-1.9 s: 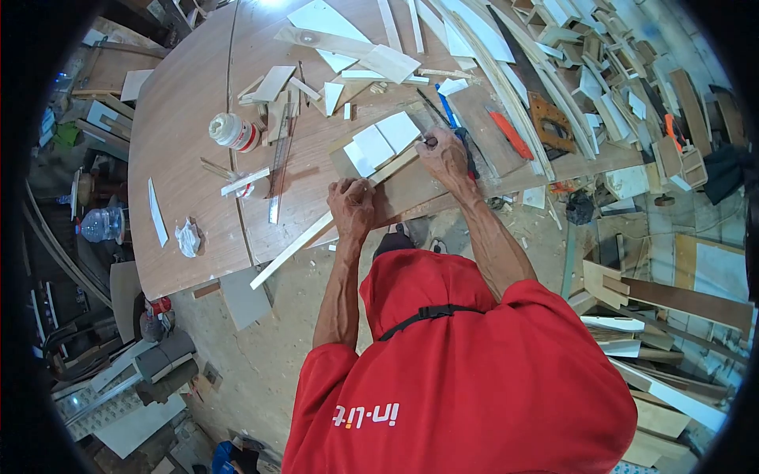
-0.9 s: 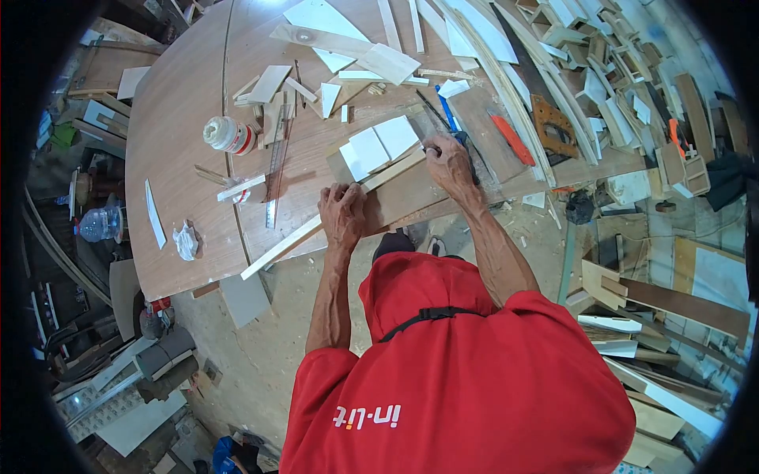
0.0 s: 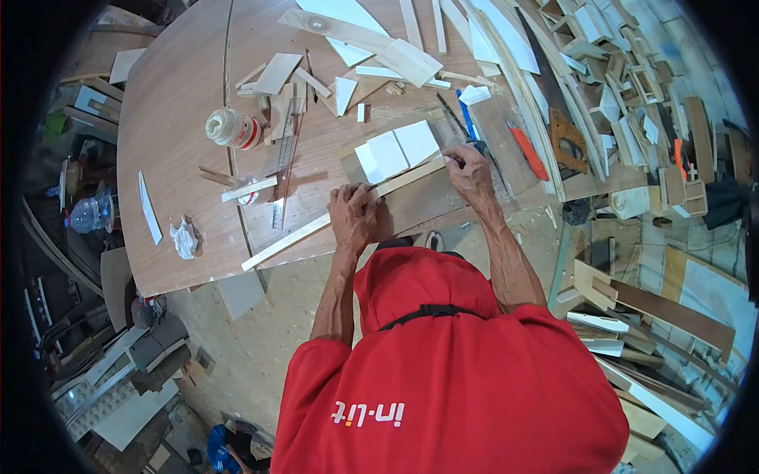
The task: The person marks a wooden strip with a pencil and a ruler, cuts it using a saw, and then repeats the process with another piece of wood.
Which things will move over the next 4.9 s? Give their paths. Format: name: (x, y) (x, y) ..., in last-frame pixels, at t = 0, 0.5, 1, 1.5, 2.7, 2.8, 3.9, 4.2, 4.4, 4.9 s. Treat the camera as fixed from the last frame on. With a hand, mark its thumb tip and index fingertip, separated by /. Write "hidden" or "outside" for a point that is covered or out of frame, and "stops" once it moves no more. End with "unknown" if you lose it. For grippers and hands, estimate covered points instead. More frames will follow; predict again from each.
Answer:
dark pencil: (453, 116) (453, 116) (453, 116) (453, 116) (453, 116) (453, 116) (451, 113) (474, 122) (452, 174) (406, 198)
right hand: (450, 159)/(447, 156) (450, 157)/(449, 156) (451, 158)/(448, 156) (451, 160)/(449, 156) (449, 158)/(449, 156) (449, 158)/(448, 156) (461, 124)/(462, 124) (469, 119)/(473, 120) (438, 171)/(438, 171) (390, 193)/(385, 187)

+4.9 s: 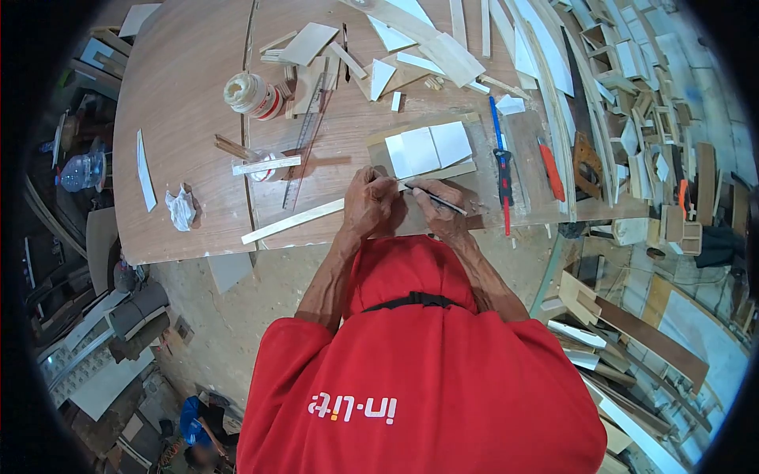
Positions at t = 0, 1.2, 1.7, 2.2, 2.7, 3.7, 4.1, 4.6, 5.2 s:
long pale wooden strip: (358, 199) (356, 199) (349, 222) (334, 246) (330, 253) (318, 276) (323, 272) (329, 266) (384, 208)
dark pencil: (435, 199) (439, 198) (483, 150) (450, 143) (436, 142) (333, 154) (329, 156) (342, 149) (568, 167)
white-topped wooden model: (428, 149) (428, 149) (428, 150) (429, 150) (425, 148) (332, 164) (329, 169) (329, 162) (329, 162)
left hand: (393, 191)/(392, 184) (393, 189)/(392, 184) (374, 219)/(372, 207) (353, 248)/(356, 235) (352, 251)/(355, 239) (342, 271)/(334, 260) (348, 267)/(339, 256) (351, 261)/(345, 249) (416, 197)/(418, 184)
right hand: (420, 191)/(415, 184) (420, 189)/(412, 184) (456, 155)/(470, 125) (445, 174)/(437, 124) (434, 168)/(422, 124) (350, 181)/(309, 147) (349, 183)/(307, 154) (359, 154)/(317, 143) (554, 165)/(545, 176)

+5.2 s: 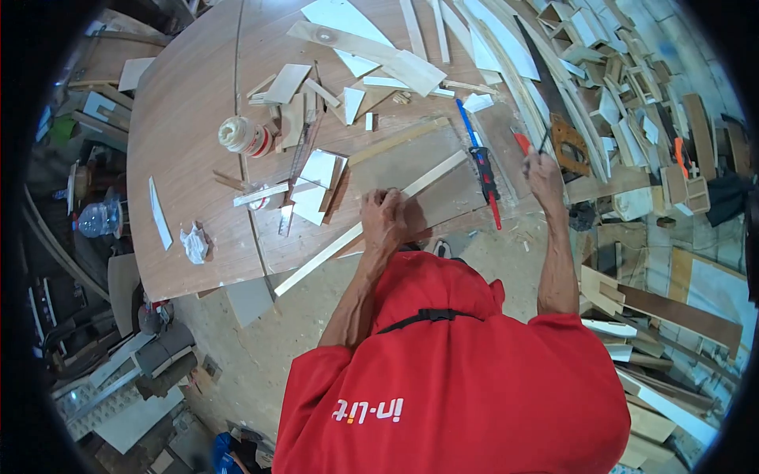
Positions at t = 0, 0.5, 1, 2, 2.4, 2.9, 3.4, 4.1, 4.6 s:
long pale wooden strip: (371, 220) (371, 217) (358, 215) (391, 198) stops
dark pencil: (542, 147) (527, 178) (511, 196) (529, 135) (515, 112) hidden hidden hidden hidden
left hand: (399, 205)/(399, 193) (390, 195)/(381, 184) (374, 183)/(364, 180) (424, 182)/(416, 170) stops
right hand: (528, 149)/(525, 163) (520, 179)/(513, 181) (504, 196)/(497, 199) (527, 141)/(531, 141) (512, 114)/(517, 114) (524, 175)/(525, 170) (517, 154)/(526, 146) (520, 144)/(531, 138) (488, 184)/(493, 174)

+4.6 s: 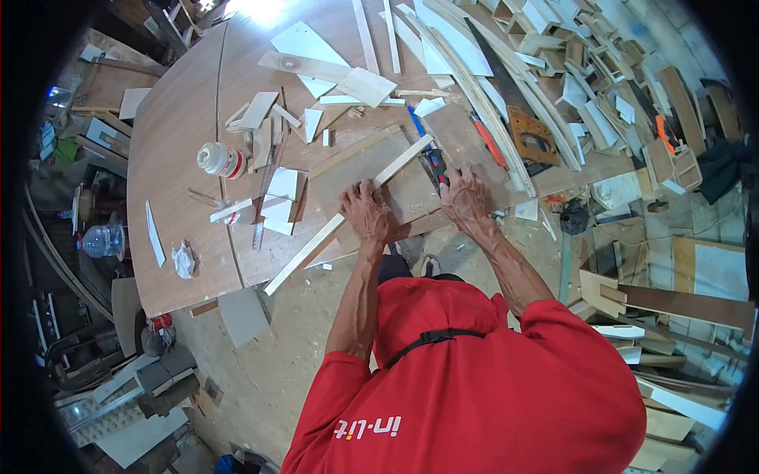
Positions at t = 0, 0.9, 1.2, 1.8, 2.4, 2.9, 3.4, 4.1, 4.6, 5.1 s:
clear plastic ruler: (263, 196) (261, 199) (265, 195) (261, 202) (256, 262) (287, 316) (373, 239) (396, 209) (404, 202) (393, 202)
left hand: (381, 189)/(371, 183) (262, 239)/(243, 239) (266, 234)/(255, 235) (255, 242)/(258, 244) (252, 313)/(253, 312) (270, 365)/(271, 364) (325, 241)/(313, 226) (369, 194)/(358, 182) (364, 195)/(350, 181) (366, 179)/(369, 188)
right hand: (442, 184)/(448, 174) (406, 200)/(401, 180) (445, 188)/(447, 170) (521, 184)/(526, 175) (496, 180)/(498, 178) (424, 212)/(423, 206) (421, 266)/(417, 252) (417, 242)/(416, 221) (421, 237)/(424, 226) (413, 231)/(411, 228)

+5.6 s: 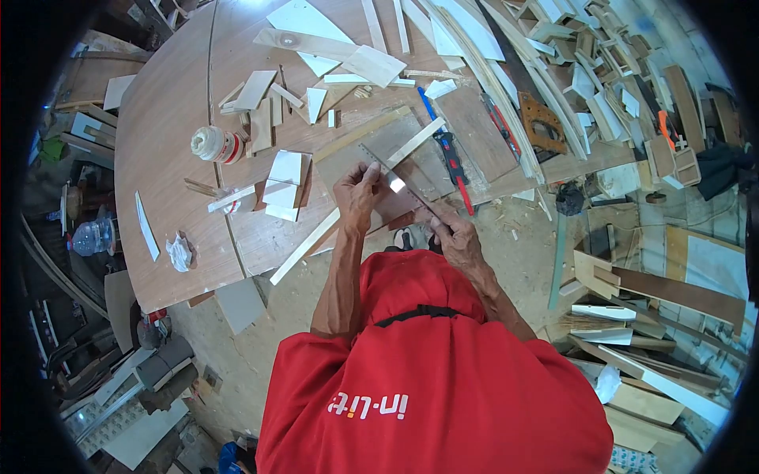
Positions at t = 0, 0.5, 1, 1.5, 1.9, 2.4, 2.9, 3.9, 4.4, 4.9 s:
clear plastic ruler: (403, 190) (403, 201) (407, 203) (409, 202) (418, 208) stops
brown rectangular board: (477, 134) (477, 134) (477, 134) (477, 134) (477, 134) (477, 134) (470, 116) (419, 57) stops
left hand: (378, 165)/(381, 169) (370, 182)/(356, 175) (390, 182)/(381, 167) stops
right hand: (432, 222)/(427, 206) (436, 227)/(432, 201) (431, 231)/(432, 204) (431, 231)/(432, 206) (494, 177)/(500, 161) (478, 168)/(499, 146) (469, 152)/(500, 139) (479, 90)/(479, 86) (473, 81)/(484, 77) (480, 101)/(453, 110)

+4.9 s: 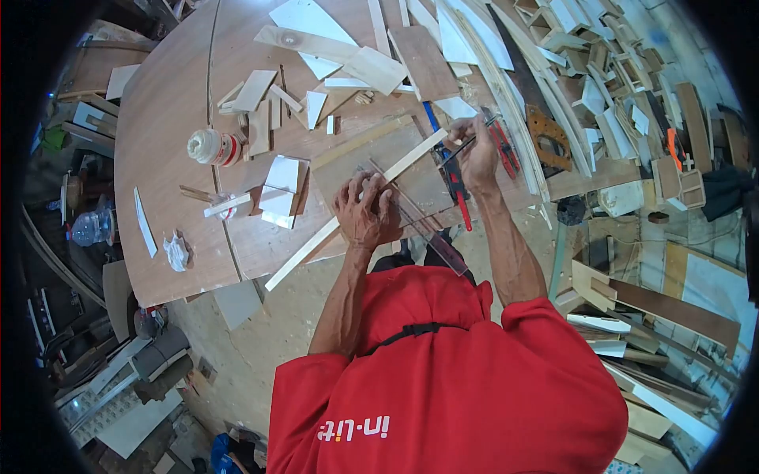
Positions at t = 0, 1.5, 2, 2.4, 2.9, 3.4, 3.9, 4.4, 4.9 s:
long pale wooden strip: (355, 206) (359, 204) (356, 206) (356, 206) (356, 207) (356, 206) (352, 209) (344, 215) (341, 218)
dark pencil: (460, 148) (449, 234) (442, 181) (418, 181) (421, 185) (443, 231) (487, 204) (433, 118) (372, 113)
clear plastic ruler: (415, 220) (411, 219) (417, 221) (415, 221) (414, 221) (412, 217) (463, 178) (409, 109) (325, 135)
right hand: (485, 115)/(456, 124) (434, 230)/(435, 228) (439, 168)/(430, 180) (413, 178)/(408, 177) (416, 179)/(411, 183) (432, 235)/(440, 230) (469, 198)/(469, 208) (422, 118)/(426, 120) (374, 114)/(365, 111)

